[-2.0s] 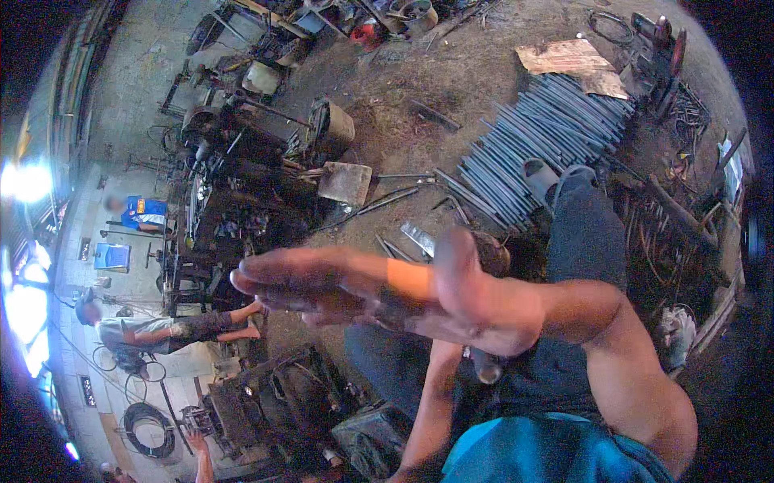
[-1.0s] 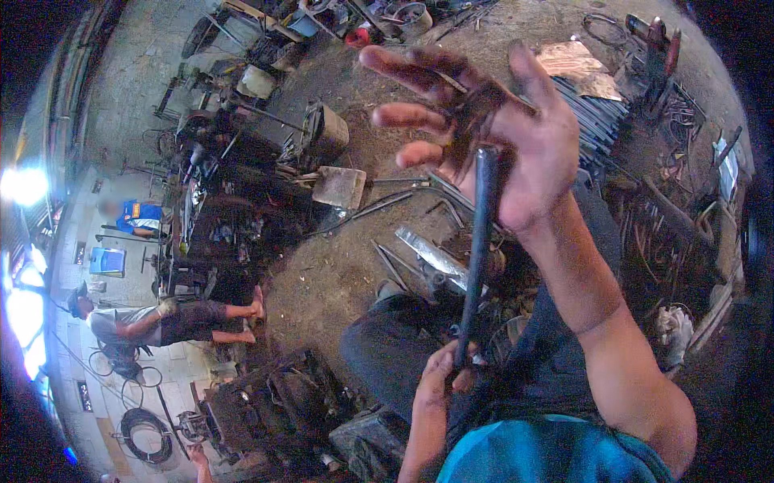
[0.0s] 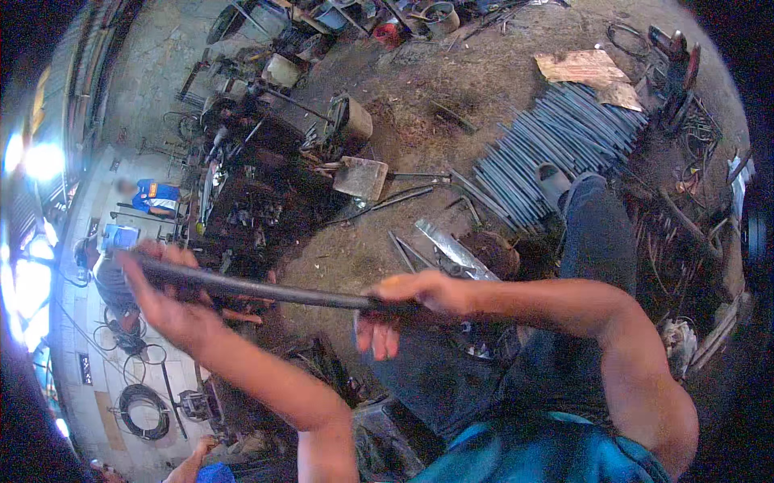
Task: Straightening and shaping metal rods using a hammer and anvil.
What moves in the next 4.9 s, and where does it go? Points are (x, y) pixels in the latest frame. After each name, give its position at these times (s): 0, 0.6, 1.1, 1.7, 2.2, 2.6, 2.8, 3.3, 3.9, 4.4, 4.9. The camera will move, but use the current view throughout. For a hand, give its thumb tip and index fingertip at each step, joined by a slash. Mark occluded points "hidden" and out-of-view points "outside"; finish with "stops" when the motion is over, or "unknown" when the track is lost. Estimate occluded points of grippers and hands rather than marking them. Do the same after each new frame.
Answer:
dark, slightly bent metal rod: (272, 291) (387, 240) (462, 180) (477, 254) (485, 285) (485, 297) (481, 299) (483, 289) (504, 307) (482, 290) (469, 289)
left hand: (124, 257)/(156, 249) (386, 184)/(388, 196) (428, 273)/(437, 260) (453, 332)/(454, 337) (469, 354)/(473, 346) (449, 360)/(469, 363) (443, 363)/(465, 364) (449, 360)/(468, 360) (485, 358)/(475, 353) (472, 357)/(484, 353) (450, 355)/(470, 356)
right hand: (381, 291)/(369, 332) (399, 316)/(409, 319) (428, 199)/(431, 213) (512, 108)/(484, 143) (543, 99)/(413, 109) (572, 91)/(427, 90) (561, 97)/(418, 96) unknown

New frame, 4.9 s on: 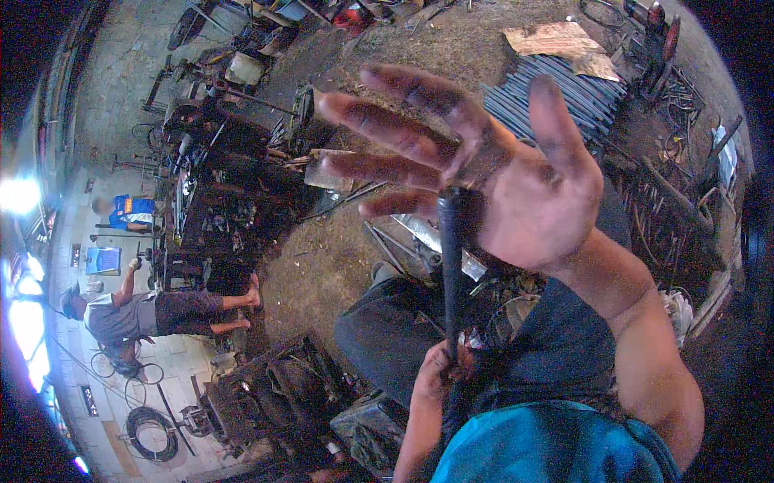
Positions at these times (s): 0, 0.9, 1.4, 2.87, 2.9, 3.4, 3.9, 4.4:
dark, slightly bent metal rod: (452, 275) (437, 287) (429, 293) (367, 235) stops
left hand: (439, 354)/(461, 350) (429, 275)/(429, 269) (450, 346)/(476, 342) (406, 210)/(407, 205) (405, 212)/(404, 207) (408, 227)/(405, 216) (420, 236)/(419, 223) (403, 229)/(401, 225)
right hand: (548, 69)/(372, 72) (627, 225)/(326, 190) (429, 143)/(349, 154) (481, 152)/(489, 151) (483, 160)/(492, 159) (517, 177)/(522, 173) (518, 179)/(522, 178) (481, 122)/(489, 116)

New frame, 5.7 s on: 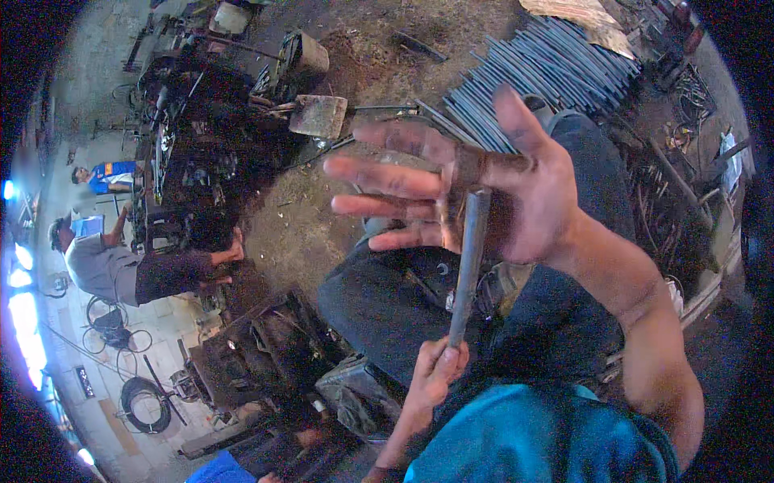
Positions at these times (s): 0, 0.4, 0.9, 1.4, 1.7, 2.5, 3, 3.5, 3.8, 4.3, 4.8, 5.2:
grey metal rod: (467, 272) (471, 286) (462, 274) (452, 286) (453, 279) (438, 271) (332, 284) (358, 261) (389, 275) (428, 228) (490, 259) (466, 255)
left hand: (451, 349)/(460, 363) (456, 351)/(464, 359) (445, 351)/(460, 344) (436, 345)/(460, 345) (440, 344)/(454, 338) (440, 337)/(451, 327) (362, 327)/(398, 316) (364, 315)/(338, 262) (424, 323)/(384, 280) (449, 340)/(444, 321) (472, 323)/(458, 308) (461, 318)/(446, 311)
right hand: (511, 77)/(368, 129) (542, 86)/(376, 131) (539, 79)/(381, 115) (558, 91)/(378, 118) (552, 80)/(381, 118) (543, 83)/(390, 113) (505, 76)/(398, 99) (502, 67)/(423, 77) (493, 70)/(413, 89) (509, 64)/(414, 87) (551, 61)/(389, 96) unknown

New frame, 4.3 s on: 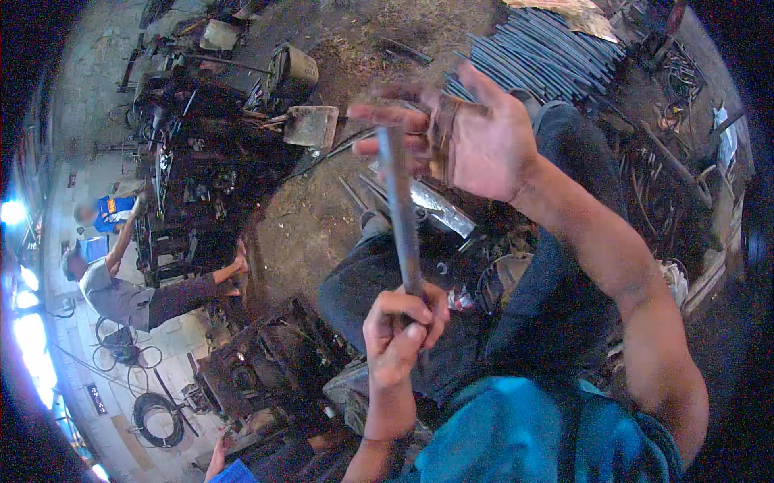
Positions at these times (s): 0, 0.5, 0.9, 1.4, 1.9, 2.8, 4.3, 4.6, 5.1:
grey metal rod: (403, 223) (470, 250) (448, 249) (444, 251) (436, 256) (438, 256) (334, 236) (335, 249) (313, 265)
steel ball-peen hammer: hidden hidden hidden hidden hidden hidden (393, 212) (392, 212) (421, 203)
left hand: (429, 331)/(424, 313) (455, 314)/(442, 300) (445, 310)/(431, 305) (434, 303)/(441, 299) (423, 303)/(441, 301) (436, 300)/(439, 293) (319, 215)/(329, 213) (317, 225)/(327, 224) (291, 245)/(302, 241)
right hand: (467, 57)/(378, 91) (496, 47)/(344, 104) unknown

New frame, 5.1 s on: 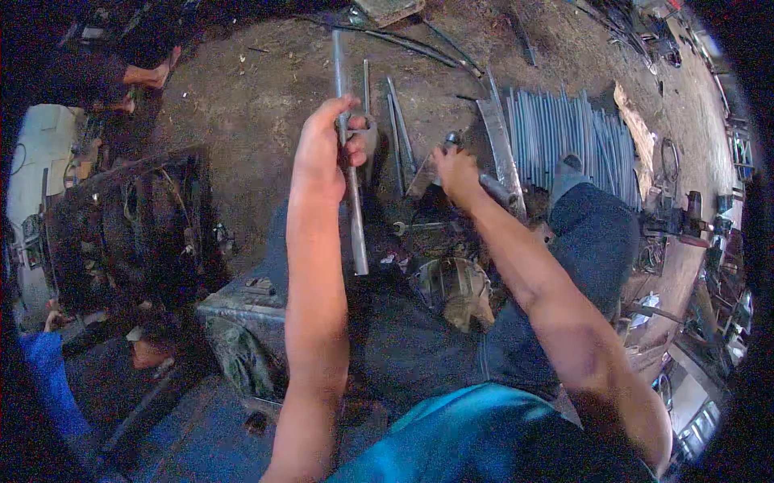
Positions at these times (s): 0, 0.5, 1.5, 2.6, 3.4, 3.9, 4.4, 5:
grey metal rod: (348, 151) (336, 160) (460, 266) (453, 268) (499, 229) (504, 228) (505, 229) (499, 231)
steel ball-peen hammer: (467, 170) (466, 179) (553, 253) (539, 253) (547, 248) (549, 251) (544, 250) (556, 249)
left hand: (342, 97)/(358, 105) (326, 99)/(337, 108) (493, 221)/(486, 250) (495, 214)/(480, 202) (507, 248)/(491, 241) (506, 252)/(495, 244) (508, 254)/(496, 246) (501, 250)/(489, 243)
right hand: (448, 168)/(443, 150) (457, 177)/(457, 169) (556, 227)/(536, 251) (525, 228)/(520, 242) (538, 229)/(531, 236) (540, 233)/(539, 231) (540, 232)/(539, 228) (547, 231)/(536, 245)

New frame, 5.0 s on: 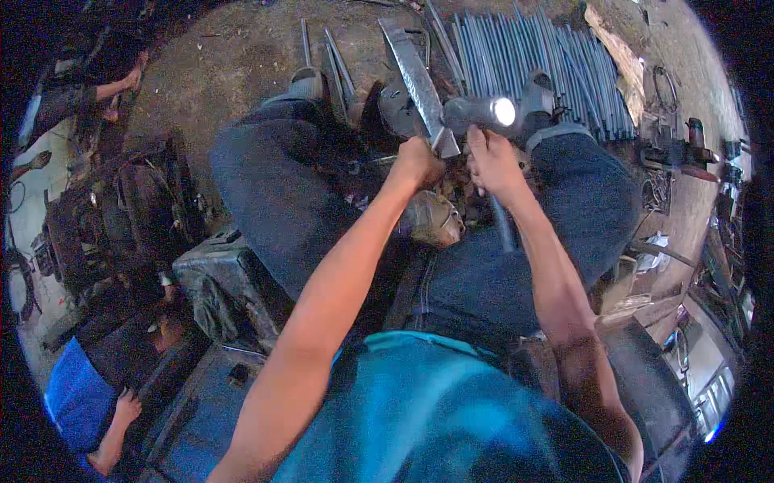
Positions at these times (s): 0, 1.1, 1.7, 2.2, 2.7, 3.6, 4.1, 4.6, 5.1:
steel ball-peen hammer: (483, 142) (492, 125) (504, 112) (513, 111) (524, 112) (495, 135) stops
right hand: (471, 125)/(467, 146) (480, 111)/(475, 135) (491, 104)/(479, 127) (507, 96)/(488, 124) (525, 102)/(507, 132) (487, 118)/(483, 142) (493, 115)/(486, 144) (487, 119)/(481, 145) (487, 113)/(481, 143)

